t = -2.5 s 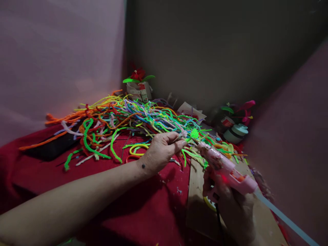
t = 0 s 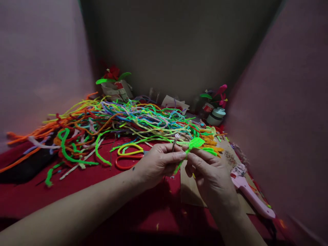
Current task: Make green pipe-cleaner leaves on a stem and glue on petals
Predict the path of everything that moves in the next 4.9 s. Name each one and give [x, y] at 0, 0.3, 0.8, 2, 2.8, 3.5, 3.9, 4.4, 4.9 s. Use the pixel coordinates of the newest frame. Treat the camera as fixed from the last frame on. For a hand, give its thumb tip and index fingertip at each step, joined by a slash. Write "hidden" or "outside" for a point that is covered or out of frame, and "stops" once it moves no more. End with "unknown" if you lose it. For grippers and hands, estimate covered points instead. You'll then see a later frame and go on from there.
stem with green pipe-cleaner leaves: [184, 147] [187, 146] [184, 146] [187, 148] [173, 132] [178, 136] [182, 139] [185, 145] [189, 146]
left hand: [187, 153]/[181, 158] [180, 139]/[182, 151] [182, 149]/[179, 150] [184, 156]/[178, 156] [174, 138]/[167, 138] [178, 144]/[171, 145] [183, 149]/[175, 149] [184, 154]/[176, 154] [186, 157]/[182, 156]
right hand: [187, 154]/[186, 160] [191, 151]/[191, 151] [184, 152]/[184, 148] [183, 153]/[187, 158] [206, 160]/[206, 155] [200, 157]/[200, 166] [190, 150]/[185, 148] [182, 152]/[181, 157] [183, 150]/[185, 155]

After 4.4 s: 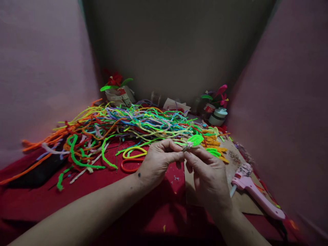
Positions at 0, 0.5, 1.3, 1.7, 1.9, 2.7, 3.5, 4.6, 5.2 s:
stem with green pipe-cleaner leaves: [188, 146] [192, 147] [192, 145] [186, 140] [180, 135] [176, 137] [177, 138] [187, 153] [186, 149]
green pipe-cleaner leaf: hidden hidden hidden hidden hidden hidden hidden [201, 157] [201, 150]
left hand: [188, 155]/[180, 155] [190, 158]/[185, 157] [190, 155]/[190, 158] [186, 150]/[184, 153] [183, 143]/[179, 146] [179, 143]/[174, 147] [180, 143]/[175, 148] [191, 160]/[192, 162] [190, 155]/[185, 158]
right hand: [185, 153]/[185, 158] [186, 151]/[188, 156] [187, 152]/[188, 152] [202, 150]/[201, 140] [226, 148]/[224, 146] [220, 156]/[212, 153] [218, 161]/[218, 169] [208, 162]/[204, 159] [257, 191]/[255, 176]

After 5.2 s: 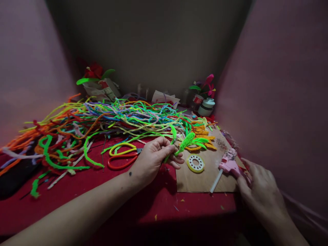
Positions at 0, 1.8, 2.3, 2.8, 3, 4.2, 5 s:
pink hot glue gun: [234, 166] hidden [210, 180] [210, 182] [209, 183] [232, 173] [232, 173]
green pipe-cleaner leaf: [188, 140] [180, 134] [181, 134] [182, 134] [181, 134] [184, 135] [188, 136]
left hand: [177, 146]/[173, 149] [174, 142]/[167, 146] [174, 141]/[168, 147] [175, 142]/[168, 146] [175, 142]/[169, 146] [178, 146]/[174, 148] [181, 150]/[174, 154]

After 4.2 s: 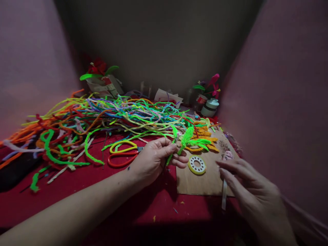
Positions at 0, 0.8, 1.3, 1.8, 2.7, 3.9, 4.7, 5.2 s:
stem with green pipe-cleaner leaves: [175, 140] [176, 145] [176, 142] [176, 142] [180, 140] [182, 145] [184, 152] [188, 152]
green pipe-cleaner leaf: [188, 135] [192, 137] [196, 137] [195, 138] [194, 137] [193, 139] [193, 142] [196, 143]
left hand: [180, 146]/[177, 149] [184, 151]/[176, 155] [180, 148]/[178, 152] [181, 149]/[176, 154] [179, 148]/[175, 152] [181, 155]/[173, 157] [184, 167]/[179, 162] [186, 169]/[185, 168]
right hand: [224, 170]/[218, 166] [194, 151]/[194, 150] [193, 149]/[196, 149] [190, 152]/[194, 148] [188, 148]/[190, 148] [181, 153]/[186, 154] [181, 163]/[187, 157] [187, 164]/[190, 161]

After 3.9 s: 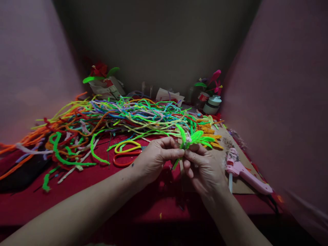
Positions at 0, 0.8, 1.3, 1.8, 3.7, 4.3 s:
stem with green pipe-cleaner leaves: [185, 143] [188, 149] [191, 149] [192, 147] [175, 130] [176, 132]
green pipe-cleaner leaf: [196, 137] [197, 139] [199, 140] [199, 139] [182, 122] [183, 123]
left hand: [184, 152]/[177, 155] [188, 164]/[183, 159] [190, 166]/[189, 165] [190, 164]/[188, 161] [179, 141]/[176, 142] [180, 143]/[177, 143]
right hand: [185, 151]/[189, 152] [185, 160]/[191, 154] [191, 161]/[194, 158] [191, 158]/[191, 152] [215, 133]/[212, 135] [216, 131]/[212, 131]

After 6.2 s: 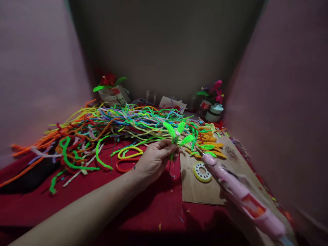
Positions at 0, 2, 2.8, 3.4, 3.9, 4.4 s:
pink hot glue gun: hidden [234, 181] [242, 173] [245, 177] stops
stem with green pipe-cleaner leaves: [175, 137] [178, 138] [179, 139] [181, 142] [184, 144] [185, 145]
green pipe-cleaner leaf: [181, 127] [184, 129] [185, 129] [187, 133] [186, 133] [189, 137]
green pipe-cleaner leaf: [188, 139] [189, 143] [191, 144] [198, 149] [199, 145] [200, 145]
left hand: [180, 147]/[176, 146] [180, 149]/[179, 150] [182, 150]/[180, 149] [184, 155]/[183, 155] [184, 153]/[184, 157] [186, 158]/[185, 164]

